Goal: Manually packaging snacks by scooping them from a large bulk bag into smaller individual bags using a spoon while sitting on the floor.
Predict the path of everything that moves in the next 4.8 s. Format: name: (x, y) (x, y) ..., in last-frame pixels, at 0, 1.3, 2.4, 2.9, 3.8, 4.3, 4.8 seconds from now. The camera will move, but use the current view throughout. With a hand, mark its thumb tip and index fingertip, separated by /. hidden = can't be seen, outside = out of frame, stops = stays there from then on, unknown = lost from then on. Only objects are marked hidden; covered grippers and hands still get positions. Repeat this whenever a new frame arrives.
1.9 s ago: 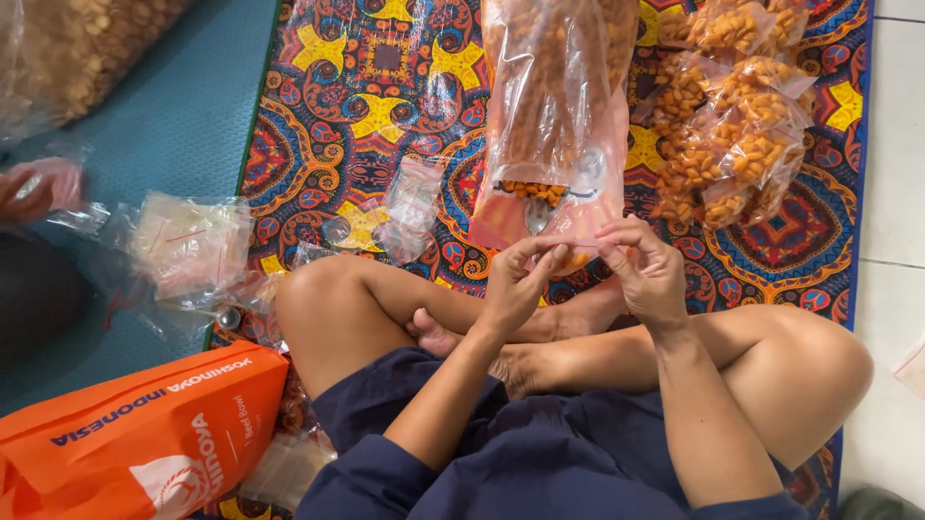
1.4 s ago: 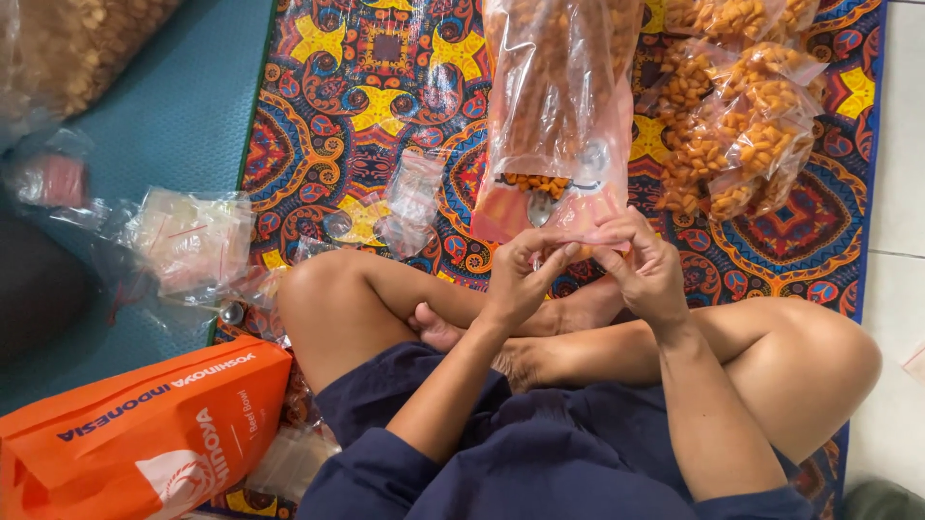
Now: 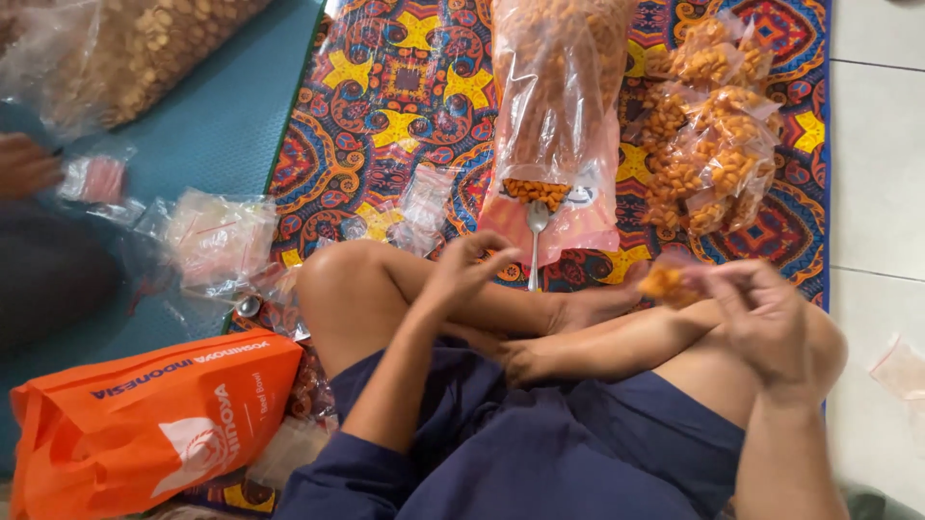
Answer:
small clear zip bag: hidden hidden hidden (441, 168) (453, 186) (458, 198) (544, 234)
pack of empty clear zip bags: (423, 208) (437, 199) (441, 210) (437, 220) (450, 228) (449, 218) (448, 206)
left hand: (514, 256)/(512, 259) (436, 193)/(436, 187) (441, 179)/(444, 168) (428, 166)/(426, 167) (448, 203)/(441, 185) (471, 210)/(453, 157) (560, 252)/(550, 200)
right hand: (712, 285)/(710, 279) (738, 207)/(745, 191) (737, 205)/(742, 187) (692, 192)/(691, 177) (458, 195)/(458, 198) (475, 202)/(480, 205) (545, 236)/(537, 238)

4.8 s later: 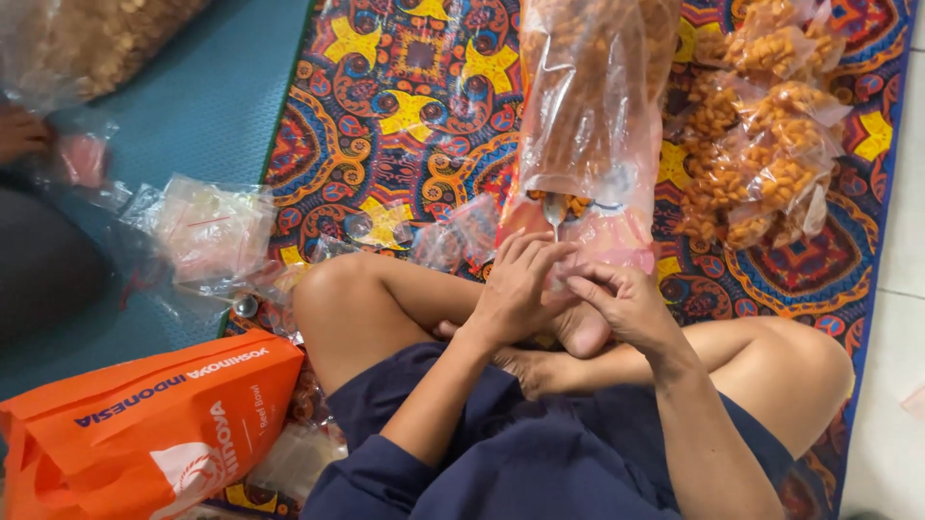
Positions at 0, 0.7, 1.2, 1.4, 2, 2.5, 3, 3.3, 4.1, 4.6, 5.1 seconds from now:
small clear zip bag: (567, 277) (588, 310) (587, 307) (588, 309) (564, 303) (554, 314) (533, 287) (524, 284) (521, 283) (523, 281) (517, 273)
metal spoon: (555, 220) (555, 220) (555, 220) (555, 220) (555, 220) (555, 220) (555, 229) (560, 223) (597, 226) (573, 236) (554, 240)
left hand: (583, 298)/(577, 241) (587, 332)/(602, 280) (583, 320)/(585, 268) (580, 323)/(588, 277) (537, 299)/(540, 291) (570, 356)/(589, 264) (556, 309)/(553, 264) (552, 299)/(538, 259) (552, 295)/(533, 260) (556, 288)/(534, 258) (554, 278)/(527, 251)
right hand: (568, 281)/(559, 281) (594, 329)/(609, 330) (587, 318)/(600, 302) (590, 321)/(604, 314) (596, 312)/(596, 316) (566, 329)/(571, 335) (571, 275)/(566, 257) (567, 277)/(564, 256) (610, 256)/(609, 247) (590, 269)/(581, 255) (578, 268)/(571, 252)

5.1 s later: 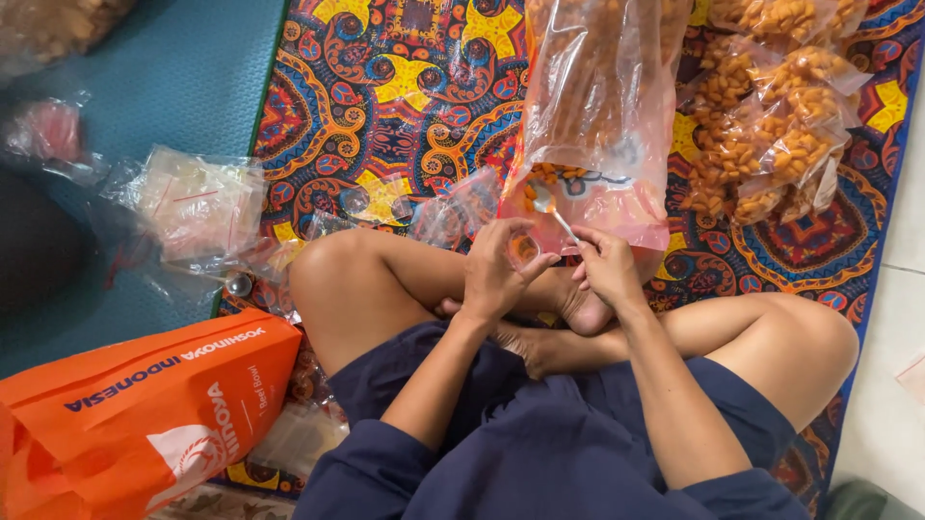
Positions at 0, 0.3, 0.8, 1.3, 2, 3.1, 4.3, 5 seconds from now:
metal spoon: (556, 215) (558, 226) (583, 236) (588, 192) (543, 210) (575, 200) (579, 234) hidden
right hand: (580, 244)/(574, 228) (582, 257)/(574, 237) (629, 284)/(609, 259) (619, 234)/(605, 212) (577, 235)/(564, 219) (605, 239)/(590, 217) (622, 271)/(605, 249) (588, 195)/(582, 162)

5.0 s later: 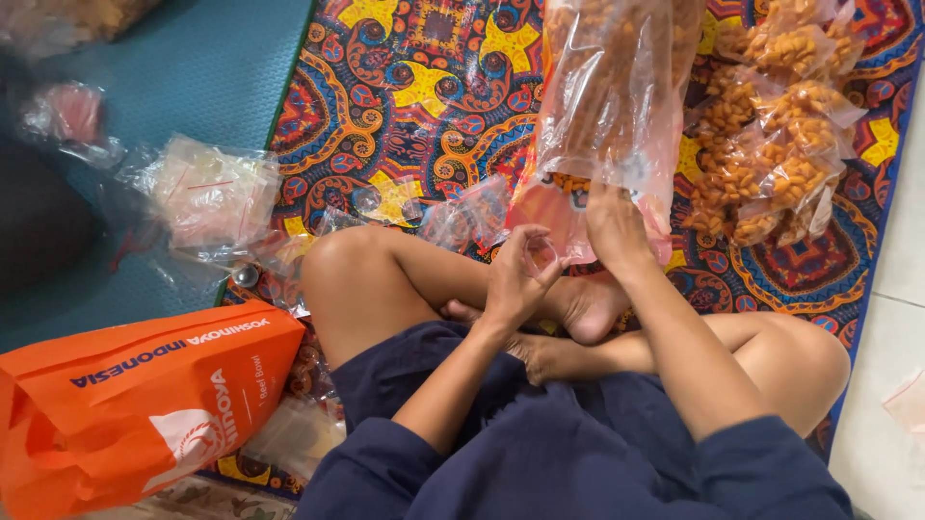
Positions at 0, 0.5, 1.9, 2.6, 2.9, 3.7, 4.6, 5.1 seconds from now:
small clear zip bag: (539, 256) (542, 263) (543, 272) (531, 264) (522, 266) (521, 259) (569, 287) (563, 287)
metal spoon: hidden hidden (626, 214) (616, 211) (597, 233) (597, 233) (629, 249) (627, 249)
large bulk bag of orange snacks: (610, 120) (611, 119) (614, 117) (614, 117) (614, 117) (620, 124) (646, 132) (646, 132)
left hand: (570, 263)/(547, 234) (569, 273)/(553, 245) (567, 278)/(557, 252) (555, 270)/(544, 247) (548, 269)/(536, 246) (546, 261)/(533, 238) (601, 296)/(590, 263) (597, 295)/(585, 264)
right hand: (602, 209)/(598, 176) (598, 208)/(593, 190) (648, 261)/(635, 247) (625, 237)/(633, 240) (693, 178)/(700, 186) (701, 158)/(700, 159) (594, 302)/(592, 297) (612, 289)/(628, 273)

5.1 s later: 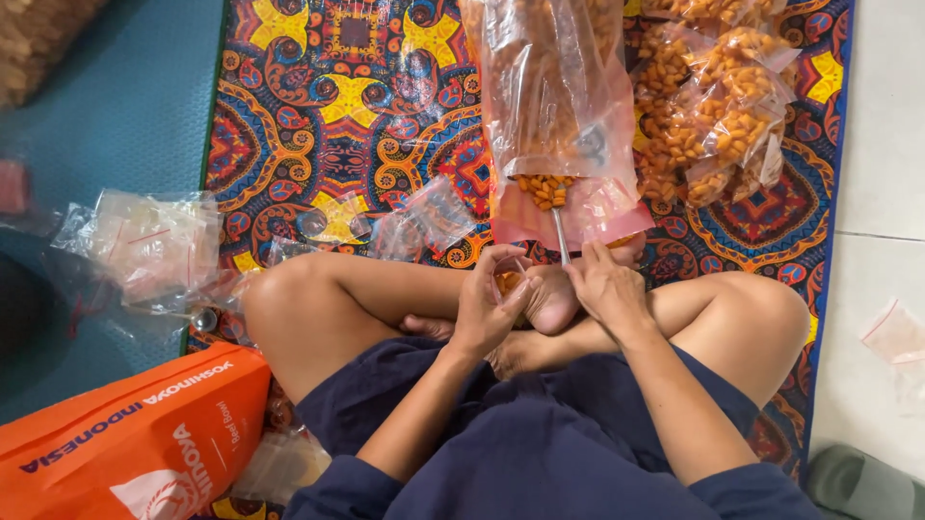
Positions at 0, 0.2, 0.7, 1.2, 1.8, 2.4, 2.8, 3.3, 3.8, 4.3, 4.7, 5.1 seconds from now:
small clear zip bag: (509, 280) (507, 281) (512, 274) (508, 267) (503, 255) (545, 222) (531, 218) (488, 239) (486, 245) (475, 257) stops
metal spoon: (559, 233) (557, 235) (563, 237) (576, 243) (544, 237) (592, 226) (609, 195) (534, 233) (536, 204) (544, 204) (535, 207) (519, 214)
left hand: (543, 282)/(526, 253) (541, 282)/(524, 253) (541, 280)/(524, 248) (534, 277)/(520, 240) (537, 260)/(514, 227) (562, 233)/(549, 192) (553, 226)/(539, 190) (519, 241)/(498, 208) (521, 243)/(497, 214) (510, 254)/(487, 227) stops
right hand: (570, 268)/(584, 249) (560, 272)/(572, 247) (572, 274)/(578, 252) (598, 283)/(591, 269) (593, 267)/(581, 255) (682, 282)/(662, 255) (687, 268)/(672, 241) (602, 255)/(592, 246) (561, 205)/(561, 195) (579, 218)/(570, 207) (570, 221)/(565, 210) (567, 231)/(556, 223)

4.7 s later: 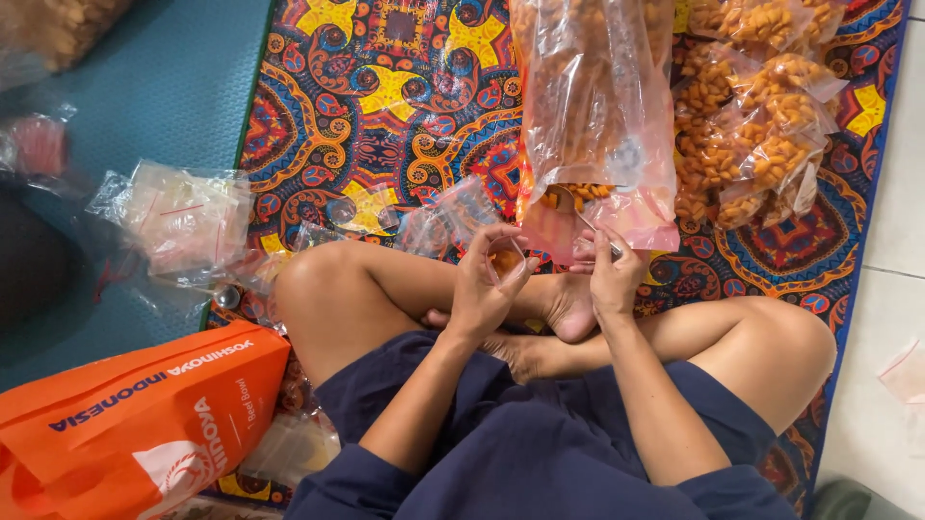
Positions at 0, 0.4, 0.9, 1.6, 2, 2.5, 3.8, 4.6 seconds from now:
small clear zip bag: (504, 261) (506, 261) (523, 260) (523, 262) (517, 260) (522, 262) (558, 259) (538, 257)
metal spoon: (580, 215) (561, 221) (594, 251) (576, 208) (568, 202) (574, 208) (607, 270) (576, 222)
left hand: (542, 262)/(520, 232) (543, 263)/(521, 234) (554, 269)/(534, 236) (554, 271)/(534, 239) (546, 267)/(528, 237) (551, 268)/(535, 239) (583, 273)/(569, 224) (565, 268)/(550, 235)
right hand: (603, 231)/(599, 220) (597, 241)/(587, 232) (647, 282)/(635, 263) (590, 233)/(586, 215) (579, 215)/(575, 199) (583, 223)/(578, 209) (655, 319)/(643, 298) (590, 258)/(586, 240)

